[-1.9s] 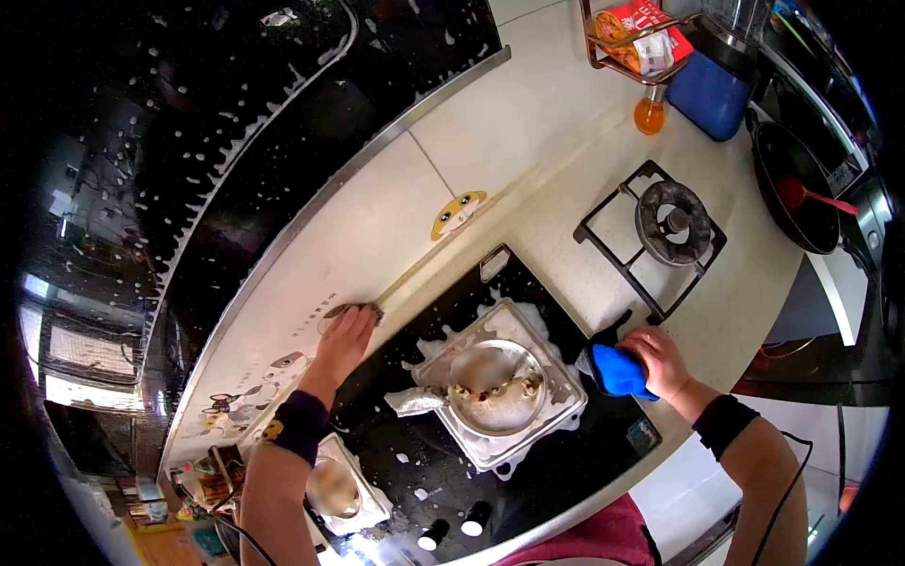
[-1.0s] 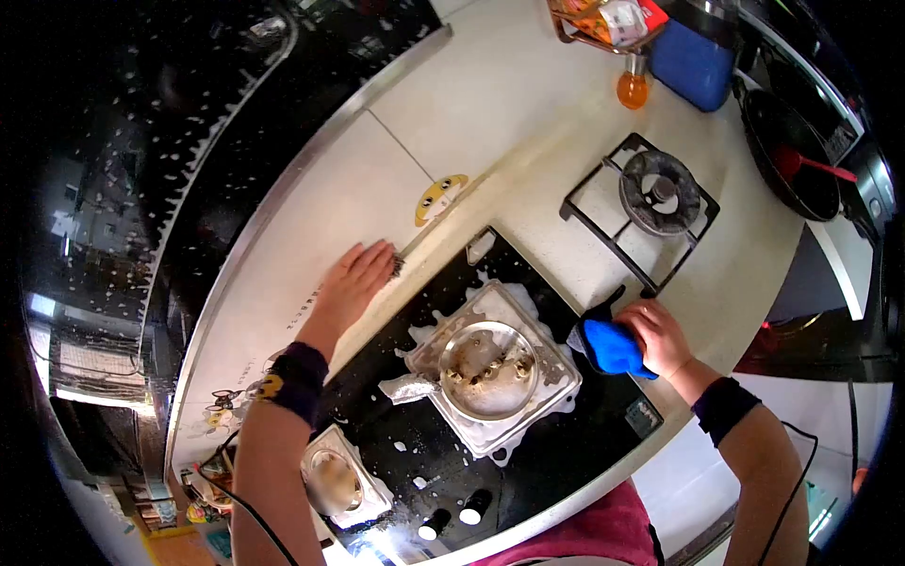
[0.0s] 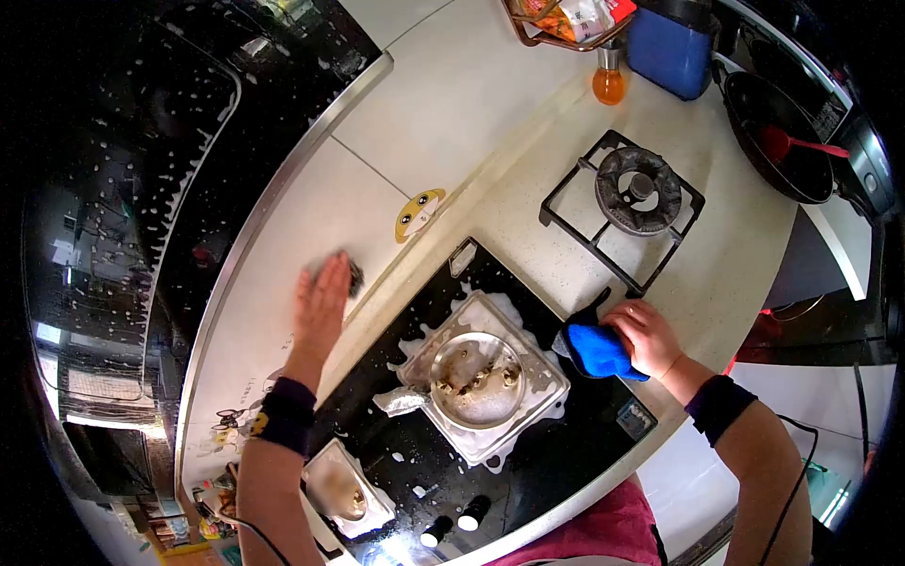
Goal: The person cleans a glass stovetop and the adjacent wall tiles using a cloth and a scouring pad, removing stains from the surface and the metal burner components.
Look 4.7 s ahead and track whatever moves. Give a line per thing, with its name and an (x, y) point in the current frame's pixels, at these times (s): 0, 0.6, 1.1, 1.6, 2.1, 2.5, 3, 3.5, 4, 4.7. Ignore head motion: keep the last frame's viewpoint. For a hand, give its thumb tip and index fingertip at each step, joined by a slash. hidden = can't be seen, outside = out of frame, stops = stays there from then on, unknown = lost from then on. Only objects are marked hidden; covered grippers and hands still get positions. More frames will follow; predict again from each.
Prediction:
steel wool scourer: (348, 277) (456, 162) (471, 169) (493, 152) (496, 80) (507, 81) (526, 77) (487, 50) (461, 98) (509, 168)
blue cloth: (598, 350) (603, 343) (609, 336) (613, 327) (609, 331) (609, 331) (607, 336) (610, 332) (610, 335) (601, 336)
left hand: (333, 296)/(343, 263) (438, 189)/(456, 156) (460, 188)/(471, 165) (483, 163)/(498, 138) (478, 93)/(499, 59) (485, 99)/(502, 67) (506, 92)/(522, 59) (469, 71)/(483, 31) (435, 120)/(456, 76) (485, 189)/(501, 162)

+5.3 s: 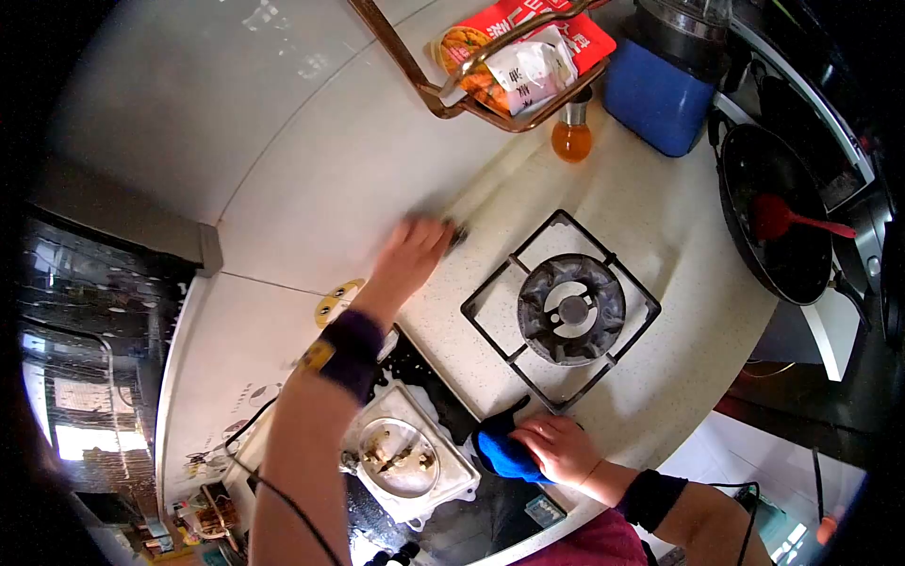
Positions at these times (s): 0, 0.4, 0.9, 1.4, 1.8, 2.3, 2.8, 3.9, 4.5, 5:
steel wool scourer: (452, 233) (396, 272) (409, 284) (375, 374) (358, 405) (424, 245) (395, 289) (388, 300) (422, 267) (398, 294)
blue cloth: (508, 451) (511, 451) (507, 454) (475, 497) (483, 505) (498, 488) (453, 435) (467, 428) (483, 423) (485, 422)
left hand: (427, 249)/(450, 222) (377, 288)/(393, 257) (394, 300)/(401, 279) (374, 391)/(358, 363) (381, 430)/(341, 409) (510, 442)/(492, 420) (486, 400)/(464, 386) (511, 406)/(488, 396) stops
right hand: (527, 446)/(516, 434) (527, 451)/(518, 439) (525, 447)/(516, 434) (490, 463)/(479, 450) (384, 419)/(362, 380) (440, 236)/(422, 247) (407, 279)/(403, 279) (388, 292)/(384, 296) (419, 261)/(417, 264) (395, 289)/(394, 289)

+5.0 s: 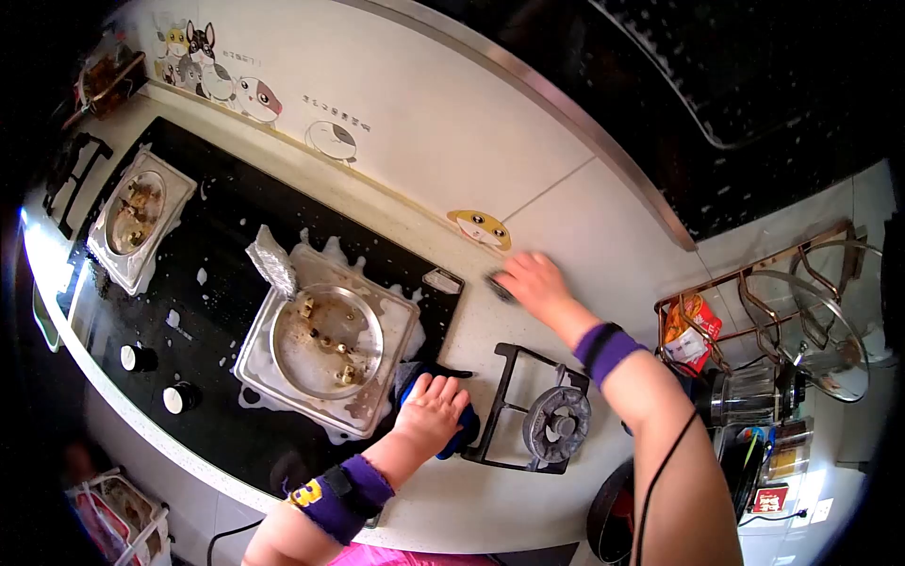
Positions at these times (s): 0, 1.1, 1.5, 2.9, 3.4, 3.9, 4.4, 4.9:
steel wool scourer: (502, 286) (362, 210) (316, 188) (368, 188) (381, 193) (359, 182) (424, 217) (392, 270)
left hand: (457, 426)/(458, 398) (334, 426)/(340, 393) (314, 426)/(317, 396) (351, 436)/(361, 414) (300, 339)/(305, 293) (299, 328)/(301, 285) (287, 322)/(287, 283) (275, 304)/(280, 291)
right hand: (508, 284)/(504, 281) (373, 214)/(363, 206) (325, 188)/(322, 185) (381, 188)/(377, 181) (395, 194)/(390, 191) (371, 184)/(368, 182) (437, 219)/(432, 214) (404, 282)/(407, 255)

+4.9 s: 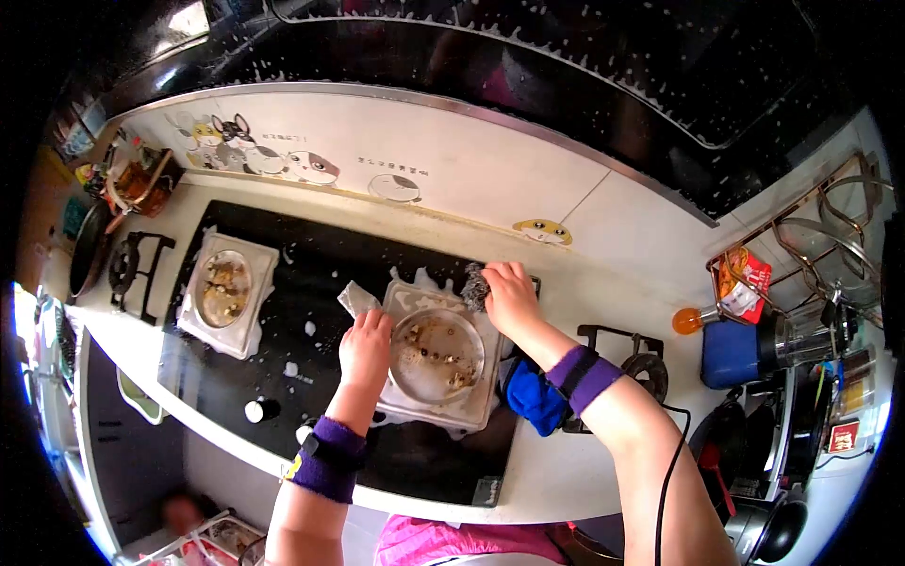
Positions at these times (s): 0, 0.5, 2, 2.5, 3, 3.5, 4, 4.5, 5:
steel wool scourer: (477, 286) (437, 284) (352, 336) (352, 342) (371, 341) (384, 344) (391, 356) (410, 379) (417, 385)
silver scouring pad: (359, 301) (329, 318) (316, 319) stops
left hand: (384, 336)/(387, 325) (350, 358)/(355, 350) (323, 369)/(332, 366) stops
right hand: (489, 294)/(486, 270) (454, 298)/(445, 276) (363, 362)/(361, 332) (356, 367)/(358, 336) (376, 365)/(379, 339) (386, 362)/(389, 338) (394, 378)/(391, 351) (412, 396)/(409, 375) (421, 392)/(415, 381)

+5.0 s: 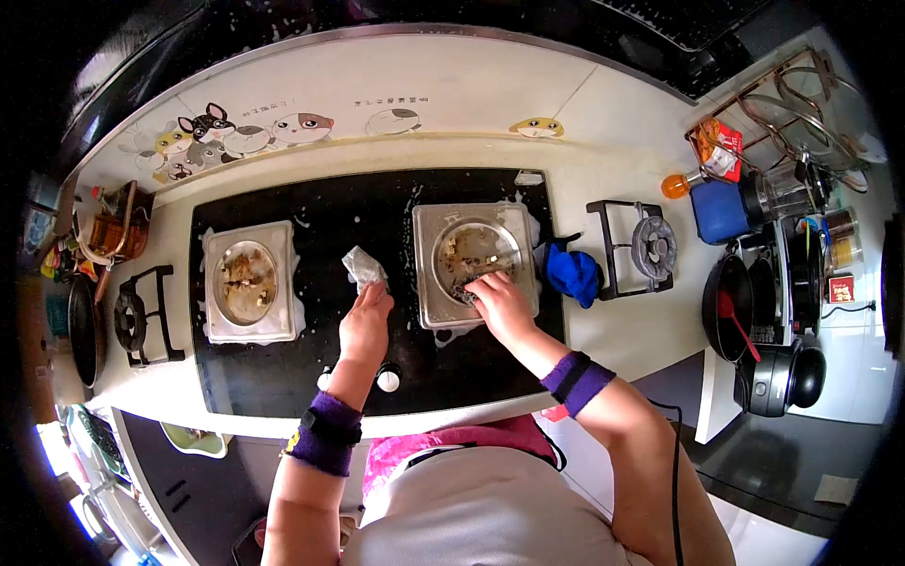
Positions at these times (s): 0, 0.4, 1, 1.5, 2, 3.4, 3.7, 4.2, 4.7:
steel wool scourer: (472, 291) (468, 293) (459, 290) (461, 291) (448, 281) (446, 282) (453, 291) (459, 303) (435, 271)
right hand: (477, 298)/(469, 289) (471, 300)/(467, 291) (462, 300)/(462, 293) (465, 299)/(459, 291) (454, 287)/(450, 282) (451, 285)/(448, 281) (460, 293)/(455, 283) (462, 314)/(457, 299) (441, 286)/(438, 268)

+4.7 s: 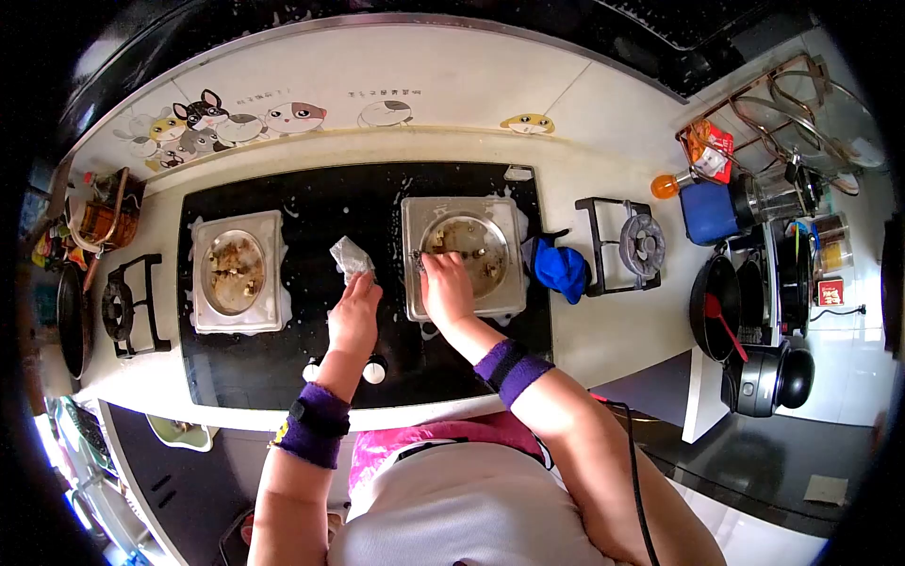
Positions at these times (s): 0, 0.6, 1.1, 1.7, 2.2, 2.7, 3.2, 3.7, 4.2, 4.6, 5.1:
steel wool scourer: (423, 263) (451, 293) (501, 283) (507, 269) (510, 273) (510, 270) (522, 271) (528, 277) (525, 274) (529, 242) (521, 211)
right hand: (428, 278)/(426, 260) (453, 303)/(448, 286) (506, 299)/(496, 282) (505, 279)/(503, 270) (506, 274)/(505, 276) (502, 271)/(504, 270) (510, 268)/(513, 263) (517, 274)/(520, 271) (521, 269)/(522, 268) (522, 240)/(524, 238) (521, 207)/(518, 210)

